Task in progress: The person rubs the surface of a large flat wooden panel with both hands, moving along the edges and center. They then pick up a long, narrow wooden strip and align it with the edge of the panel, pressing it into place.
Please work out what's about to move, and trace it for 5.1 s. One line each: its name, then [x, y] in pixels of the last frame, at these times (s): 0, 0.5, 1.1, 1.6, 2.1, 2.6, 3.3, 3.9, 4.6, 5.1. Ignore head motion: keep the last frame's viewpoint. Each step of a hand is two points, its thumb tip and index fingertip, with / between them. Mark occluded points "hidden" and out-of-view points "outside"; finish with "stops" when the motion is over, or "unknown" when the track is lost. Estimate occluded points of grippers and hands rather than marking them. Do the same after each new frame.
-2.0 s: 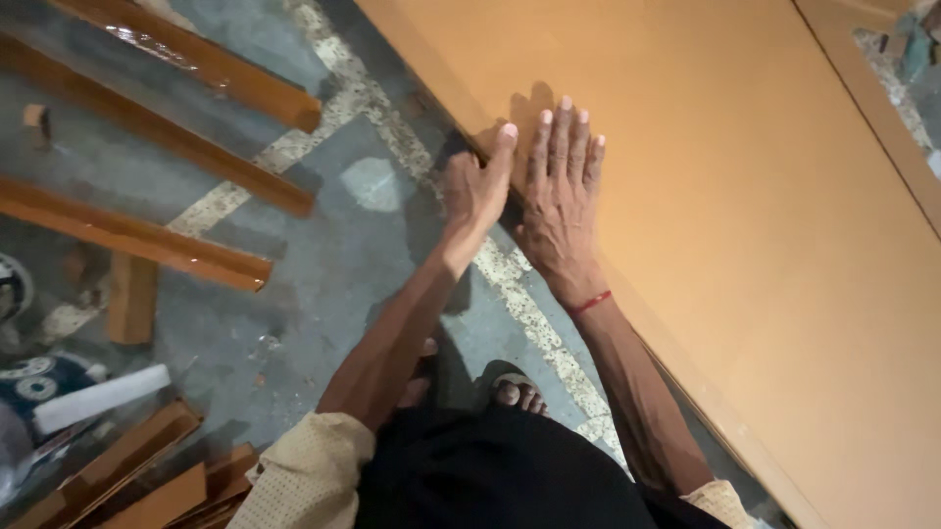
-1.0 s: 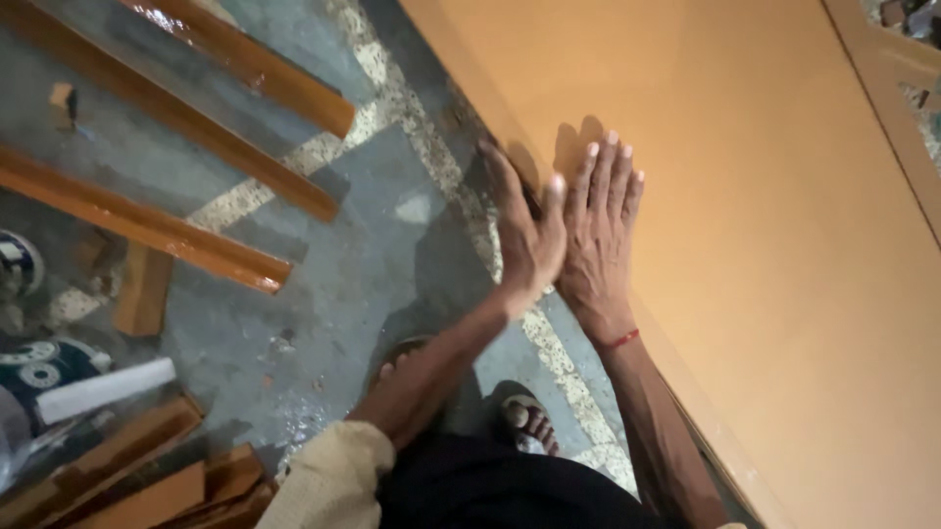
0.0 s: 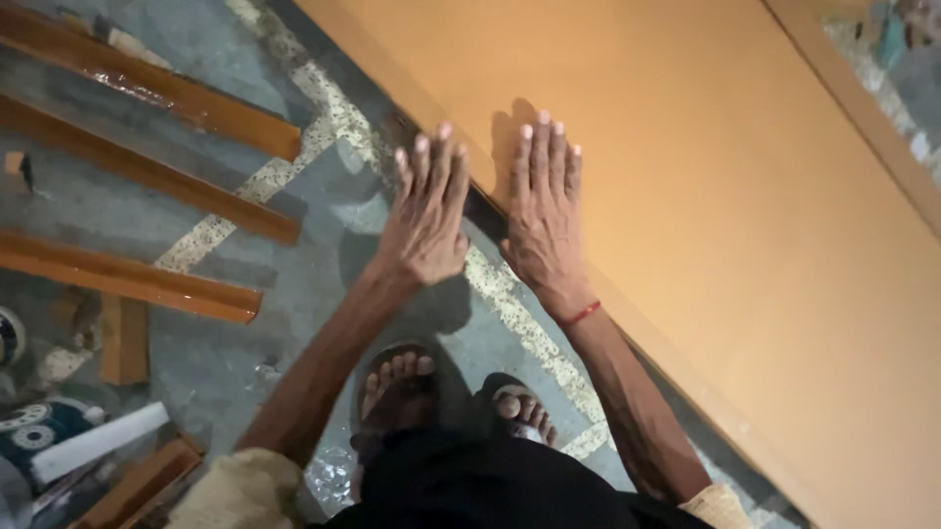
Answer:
left hand: [459, 221]/[462, 141] [476, 179]/[515, 93] [461, 177]/[511, 98] [616, 276]/[666, 256] [605, 268]/[666, 251] [604, 272]/[656, 250] [584, 281]/[649, 242] [580, 284]/[646, 239] [695, 373]/[755, 355] [682, 372]/[754, 355]
right hand: [515, 226]/[533, 134] [539, 217]/[552, 144] [615, 350]/[667, 291] [620, 358]/[681, 303] [600, 335]/[671, 293] [648, 396]/[740, 362] [705, 441]/[793, 410] [674, 408]/[735, 361] [719, 457]/[793, 398] [749, 453]/[805, 397]

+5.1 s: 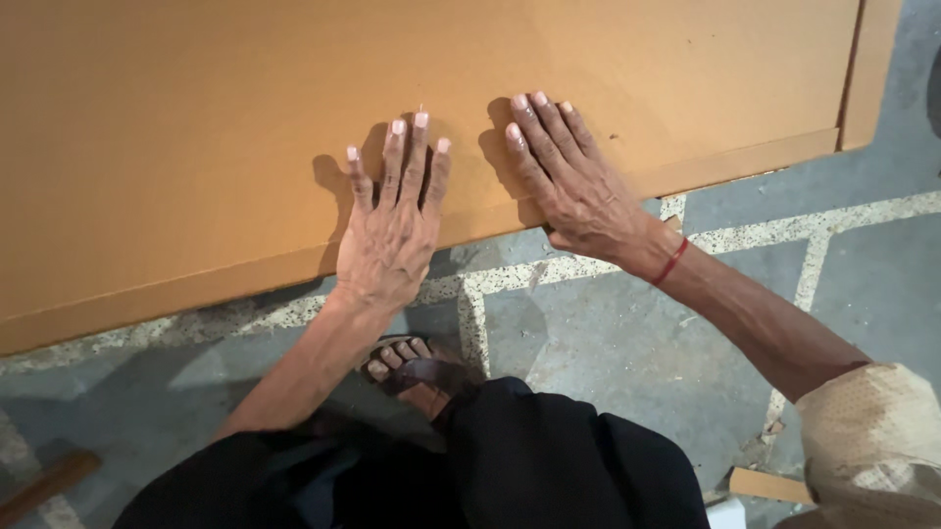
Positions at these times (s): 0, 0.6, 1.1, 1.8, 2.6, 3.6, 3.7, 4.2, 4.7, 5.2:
right hand: [552, 208]/[513, 125] [539, 231]/[541, 140] [525, 239]/[549, 152] [560, 216]/[552, 169] [558, 223]/[541, 174] [655, 215]/[708, 176] [662, 200]/[721, 140] [671, 258]/[714, 220] [593, 223]/[627, 159] [623, 266]/[733, 228]

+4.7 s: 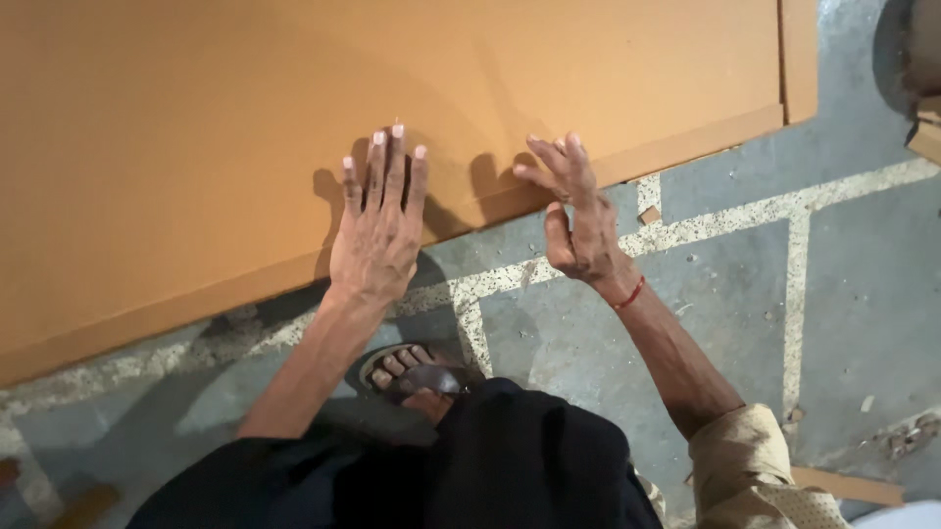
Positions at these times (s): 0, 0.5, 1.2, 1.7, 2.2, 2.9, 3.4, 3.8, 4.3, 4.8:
right hand: [562, 206]/[576, 137] [595, 242]/[682, 189] [619, 282]/[638, 235] [609, 278]/[639, 245] [608, 261]/[629, 242] [499, 196]/[477, 208] [492, 194]/[471, 206] [534, 220]/[563, 173] [549, 201]/[536, 177] [549, 200]/[536, 180]

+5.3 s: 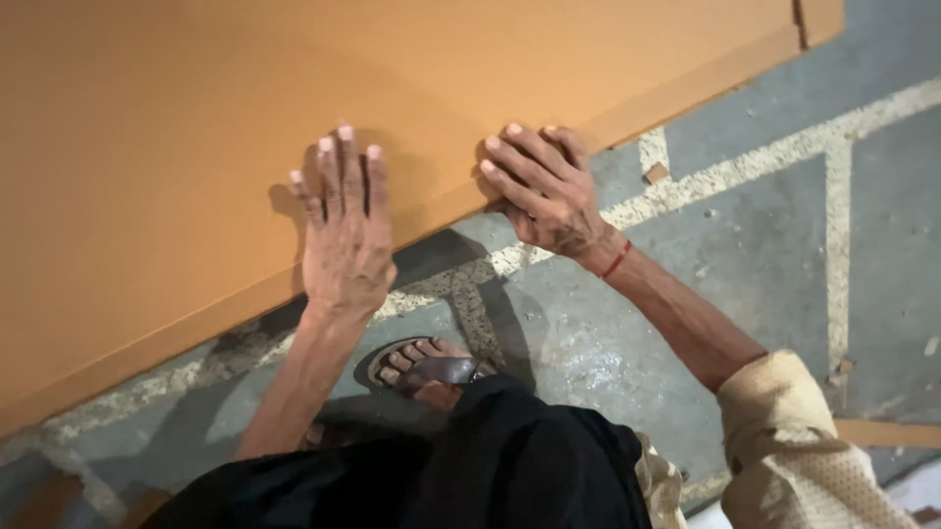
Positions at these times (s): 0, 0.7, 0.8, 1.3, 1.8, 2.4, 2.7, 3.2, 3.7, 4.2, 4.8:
left hand: [367, 234]/[366, 148] [378, 218]/[364, 144] [358, 248]/[371, 169] [106, 342]/[67, 278] [116, 319]/[92, 271] [126, 309]/[56, 274] [95, 292]/[26, 264] [98, 330]/[2, 301] [97, 388]/[59, 410] [47, 402]/[22, 425] outside
right hand: [500, 195]/[488, 167] [422, 226]/[417, 194] [422, 229]/[417, 194] [423, 240]/[367, 196] [313, 296]/[252, 246] [196, 352]/[115, 278] [260, 299]/[146, 284] [155, 374]/[22, 314] [153, 328]/[49, 301] [175, 350]/[43, 320] [196, 314]/[51, 296]

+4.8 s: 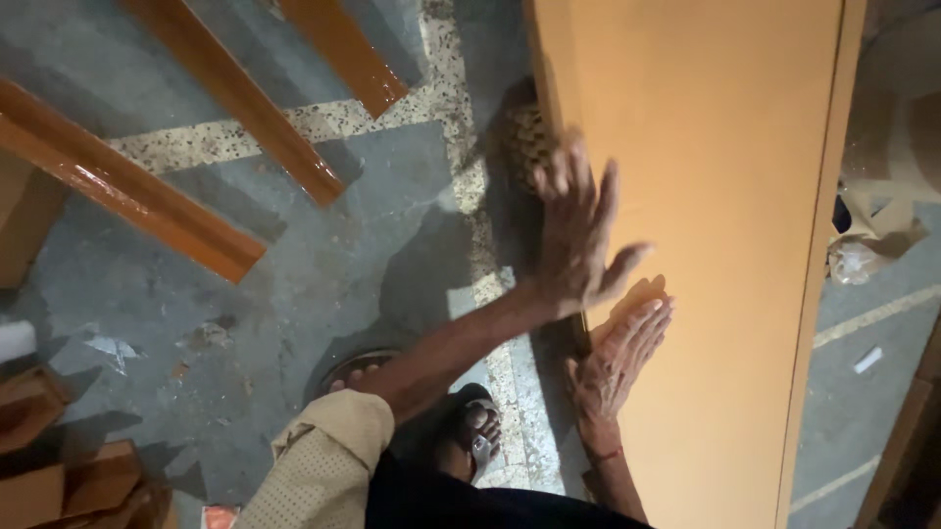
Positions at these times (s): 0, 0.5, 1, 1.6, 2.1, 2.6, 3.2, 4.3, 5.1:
long brown glue-coated angle strip: [126, 181] [126, 181] [126, 181] [126, 181] [126, 181] [126, 181] [6, 143] [205, 211] [271, 222]
left hand: [646, 248]/[605, 164] [591, 214]/[531, 126] [633, 274]/[584, 172] [602, 274]/[585, 254] [588, 283]/[555, 245] [130, 273]/[158, 245] [135, 252]/[199, 210] [392, 334]/[408, 302] [399, 329]/[410, 317]
right hand: [573, 333]/[658, 304] [563, 337]/[655, 309] [565, 344]/[653, 310] [586, 320]/[654, 298] [566, 341]/[655, 299] [551, 343]/[640, 302] [501, 371]/[579, 312] [407, 387]/[433, 322] [408, 359]/[424, 348]

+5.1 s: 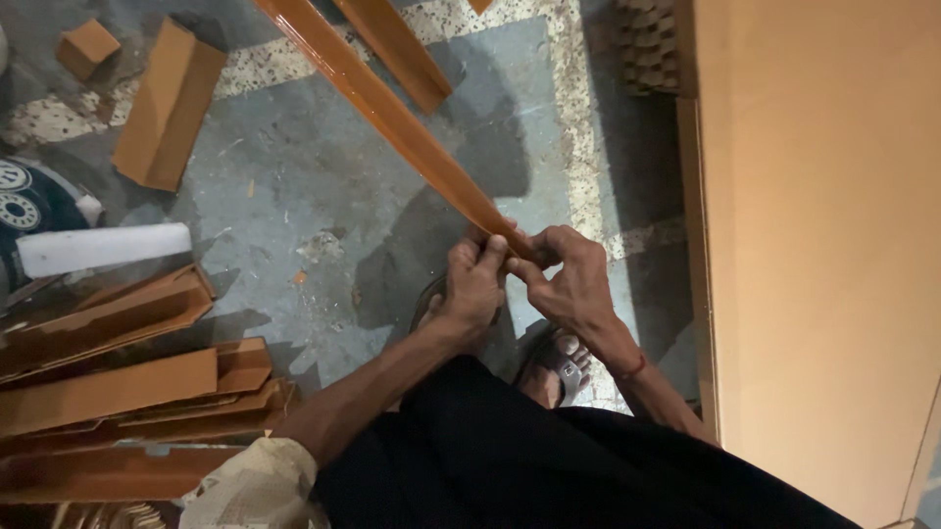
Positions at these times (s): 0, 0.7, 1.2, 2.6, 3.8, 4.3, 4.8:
long brown glue-coated angle strip: [385, 118] [413, 139] [410, 126] outside outside outside outside
left hand: [501, 238]/[511, 227] [467, 205]/[476, 182] [503, 234]/[509, 214] [880, 161]/[927, 107] outside unknown
right hand: [512, 264]/[528, 254] [535, 303]/[547, 267] [525, 271]/[535, 257] [792, 179]/[827, 156] [746, 178]/[761, 170] [762, 205]/[799, 159] outside

